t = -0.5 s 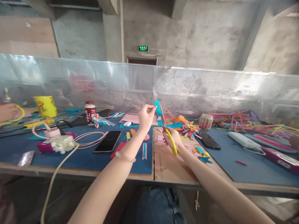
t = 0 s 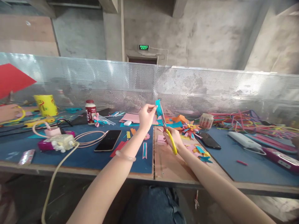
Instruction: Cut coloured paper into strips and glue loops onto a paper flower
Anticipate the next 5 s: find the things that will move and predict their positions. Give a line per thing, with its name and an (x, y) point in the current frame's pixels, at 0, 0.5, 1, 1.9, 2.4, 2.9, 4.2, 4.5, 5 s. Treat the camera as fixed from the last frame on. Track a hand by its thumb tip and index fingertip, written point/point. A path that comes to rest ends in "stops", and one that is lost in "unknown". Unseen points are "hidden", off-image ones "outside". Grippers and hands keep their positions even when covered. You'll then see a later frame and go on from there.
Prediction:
blue paper piece: (159, 108) (159, 107) (158, 107) (155, 103) stops

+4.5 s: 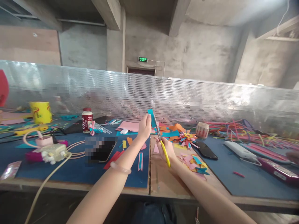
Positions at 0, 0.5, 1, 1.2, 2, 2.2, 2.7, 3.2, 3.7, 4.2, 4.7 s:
yellow-handled scissors: (160, 139) (160, 140) (160, 140) (160, 140) (160, 140) (160, 140) (159, 140) (160, 140) (160, 140) (162, 139) (172, 136)
left hand: (151, 115)/(150, 122) (152, 115)/(151, 122) (152, 117)/(152, 124) (153, 118)/(152, 124) (151, 115)/(150, 124) (151, 114)/(151, 122) (152, 115)/(153, 122) (153, 116)/(153, 123) (153, 116)/(152, 123) (148, 113)/(149, 120) (151, 136)/(155, 139)
right hand: (158, 142)/(159, 145) (157, 142)/(158, 144) (156, 142)/(158, 144) (156, 141)/(158, 144) (158, 142)/(159, 145) (157, 143)/(159, 146) (156, 141)/(159, 145) (157, 142)/(159, 145) (158, 142)/(159, 146) (158, 139)/(160, 145) (168, 137)/(172, 142)

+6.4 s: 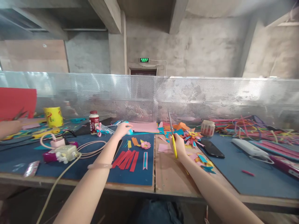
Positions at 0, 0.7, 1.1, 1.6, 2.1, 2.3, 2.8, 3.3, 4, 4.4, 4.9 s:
yellow-handled scissors: (172, 135) (171, 132) (166, 136) stops
blue paper piece: (128, 127) (158, 120) (156, 117) (156, 115) (155, 114) (155, 114) (156, 115) (156, 115) (156, 114) (156, 113) (154, 113)
left hand: (132, 127)/(134, 127) (158, 119)/(157, 119) (155, 115)/(155, 115) (154, 115)/(152, 115) (154, 114)/(152, 116) (154, 114)/(152, 116) (154, 114)/(153, 116) (155, 115)/(154, 116) (156, 115)/(154, 116) (156, 115)/(155, 116) (153, 112)/(154, 116)
right hand: (170, 137)/(173, 141) (165, 134)/(170, 136) (163, 136)/(165, 142) (163, 137)/(165, 143) stops

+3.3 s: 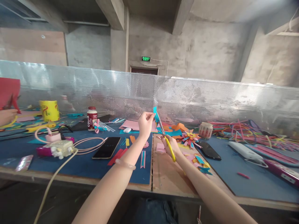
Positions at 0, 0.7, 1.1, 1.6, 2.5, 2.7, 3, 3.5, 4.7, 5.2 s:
left hand: (155, 114)/(154, 115) (156, 114)/(155, 115) (156, 114)/(155, 115) (154, 111)/(154, 115) (158, 114)/(157, 121) stops

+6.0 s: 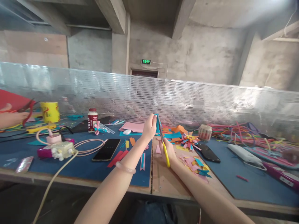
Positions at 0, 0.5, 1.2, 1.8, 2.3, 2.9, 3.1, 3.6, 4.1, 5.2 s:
yellow-handled scissors: (163, 140) (162, 140) (164, 140) (181, 134) (186, 134) (186, 135) (185, 135) (183, 135) (179, 137) hidden
blue paper piece: (156, 116) (156, 116) (153, 119) (160, 135) hidden hidden hidden hidden hidden hidden
left hand: (157, 116)/(155, 123) (157, 116)/(155, 123) (153, 114)/(151, 121) (165, 136)/(163, 140) (167, 140)/(166, 141) (159, 157)/(160, 154) (165, 158)/(167, 157) (162, 135)/(162, 135) (129, 134)/(128, 135) unknown
right hand: (160, 142)/(161, 145) (160, 142)/(161, 146) (161, 141)/(162, 146) (177, 134)/(178, 140) (182, 133)/(183, 139) (180, 133)/(180, 136) (180, 134)/(180, 140) (180, 136)/(180, 141) (176, 137)/(178, 142) unknown

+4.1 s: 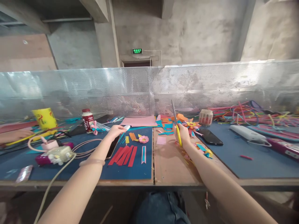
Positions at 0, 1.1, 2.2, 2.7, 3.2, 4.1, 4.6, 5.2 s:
yellow-handled scissors: (177, 125) hidden (158, 133) stops

